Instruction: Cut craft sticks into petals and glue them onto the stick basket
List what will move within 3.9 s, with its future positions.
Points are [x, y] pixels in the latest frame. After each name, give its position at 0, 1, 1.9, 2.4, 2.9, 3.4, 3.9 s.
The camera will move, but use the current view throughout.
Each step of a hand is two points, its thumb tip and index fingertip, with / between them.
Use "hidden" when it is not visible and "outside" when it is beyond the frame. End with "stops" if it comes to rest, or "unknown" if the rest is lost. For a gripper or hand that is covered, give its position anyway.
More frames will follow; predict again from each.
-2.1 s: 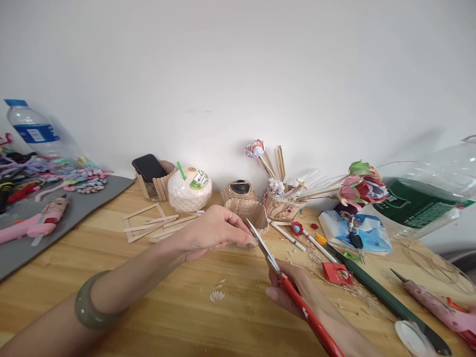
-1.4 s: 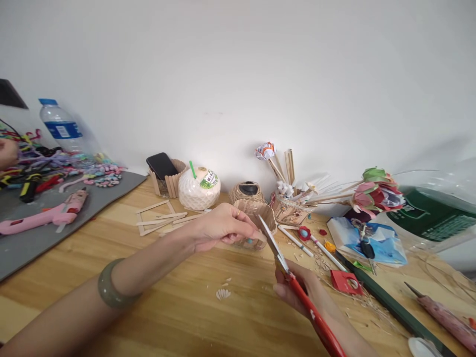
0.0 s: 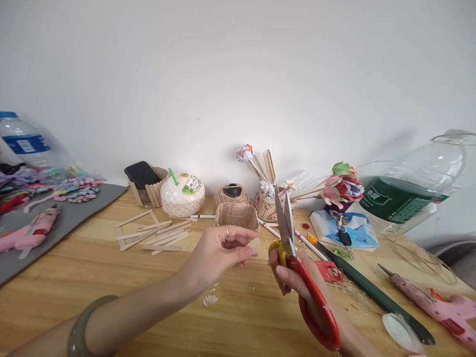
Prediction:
red and yellow handled scissors: [293, 260] [271, 276] [269, 276] [270, 275] [271, 276] [281, 264] [279, 270]
wooden craft stick: [251, 247] [250, 258] [250, 257] [250, 257] [249, 256] [242, 227] [246, 230]
left hand: [261, 249]/[258, 239] [259, 246]/[242, 251] [258, 250]/[243, 255] [260, 247]/[244, 254] [260, 248]/[241, 252] [248, 226]/[248, 230] [249, 233]/[247, 237]
right hand: [274, 264]/[275, 270] [261, 285]/[257, 293] [257, 284]/[258, 289] [257, 284]/[256, 287] [258, 287]/[262, 293] [270, 269]/[276, 287] [257, 276]/[263, 275]

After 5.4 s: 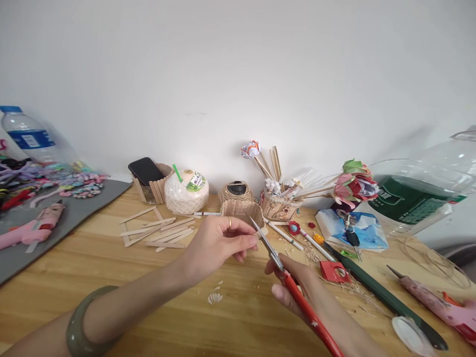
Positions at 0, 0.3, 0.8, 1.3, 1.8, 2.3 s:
red and yellow handled scissors: [286, 275] [285, 275] [288, 284] [298, 302] [306, 321] hidden
wooden craft stick: [254, 237] [254, 238] [254, 244] [259, 258] [263, 272] [254, 302]
left hand: [259, 239]/[259, 244] [259, 241]/[257, 244] [260, 245]/[258, 248] [267, 259]/[263, 266] [274, 275]/[269, 281] [277, 291]/[267, 299]
right hand: [266, 279]/[269, 280] [266, 281]/[275, 290] [268, 287]/[284, 300] [275, 306]/[296, 322] [284, 338]/[292, 344] unknown

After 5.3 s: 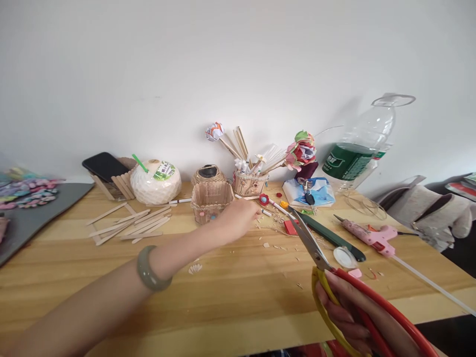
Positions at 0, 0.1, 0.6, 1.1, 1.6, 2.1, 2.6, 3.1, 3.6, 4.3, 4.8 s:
red and yellow handled scissors: [332, 272] [332, 272] [317, 273] [288, 246] [288, 238] [274, 261] [268, 261] stops
small wooden petal piece: hidden hidden hidden [257, 248] [252, 249] [244, 222] [242, 220] stops
right hand: [320, 271]/[321, 300] [322, 274]/[324, 305] [307, 279]/[313, 308] [255, 249]/[264, 251] [260, 243]/[272, 246] [256, 263]/[258, 275] [248, 264]/[257, 276] [248, 261]/[270, 279] [251, 263]/[265, 282] [251, 268]/[262, 284] [247, 265]/[271, 285]

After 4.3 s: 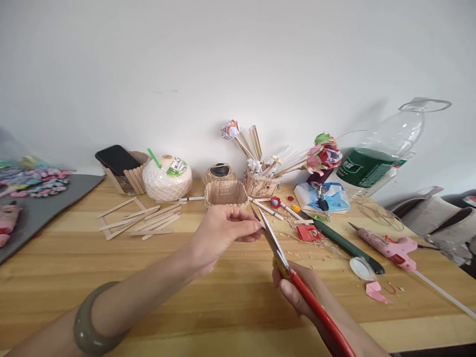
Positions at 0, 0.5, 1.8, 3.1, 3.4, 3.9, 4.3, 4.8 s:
red and yellow handled scissors: [290, 273] [288, 272] [288, 273] [290, 275] [290, 277] [291, 272] [313, 265] [312, 269]
small wooden petal piece: [262, 225] [261, 225] [259, 225] [258, 226] [258, 226] [261, 229] [265, 229] [264, 236]
left hand: [265, 224]/[262, 226] [263, 224]/[261, 226] [261, 223]/[258, 226] [262, 225]/[260, 229] [261, 227]/[260, 231] [264, 226]/[261, 232] [268, 228]/[260, 226] [266, 239]/[263, 237]
right hand: [278, 280]/[282, 296] [270, 274]/[292, 297] [268, 273]/[286, 296] [273, 277]/[295, 301] [266, 278]/[297, 301] [269, 271]/[299, 300] [300, 262]/[301, 296] [301, 267]/[299, 299]

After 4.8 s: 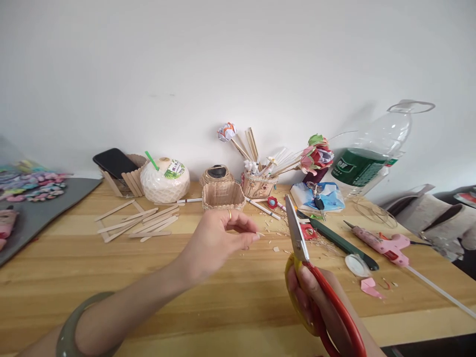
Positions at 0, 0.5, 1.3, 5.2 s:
red and yellow handled scissors: [306, 265] [280, 249] [306, 214] hidden
small wooden petal piece: [260, 234] [200, 256] [200, 245] hidden
left hand: [261, 237]/[258, 235] [200, 256]/[207, 257] [201, 245]/[203, 246] [230, 213]/[238, 198]
right hand: [295, 263]/[294, 295] [271, 249]/[278, 277] [300, 213]/[299, 237] unknown

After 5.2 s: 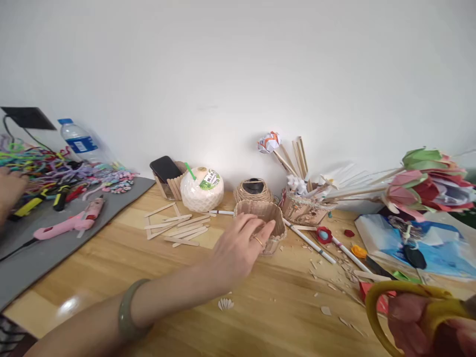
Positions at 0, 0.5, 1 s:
left hand: [261, 245]/[274, 228] [181, 221]/[188, 226] [225, 273]/[243, 285]

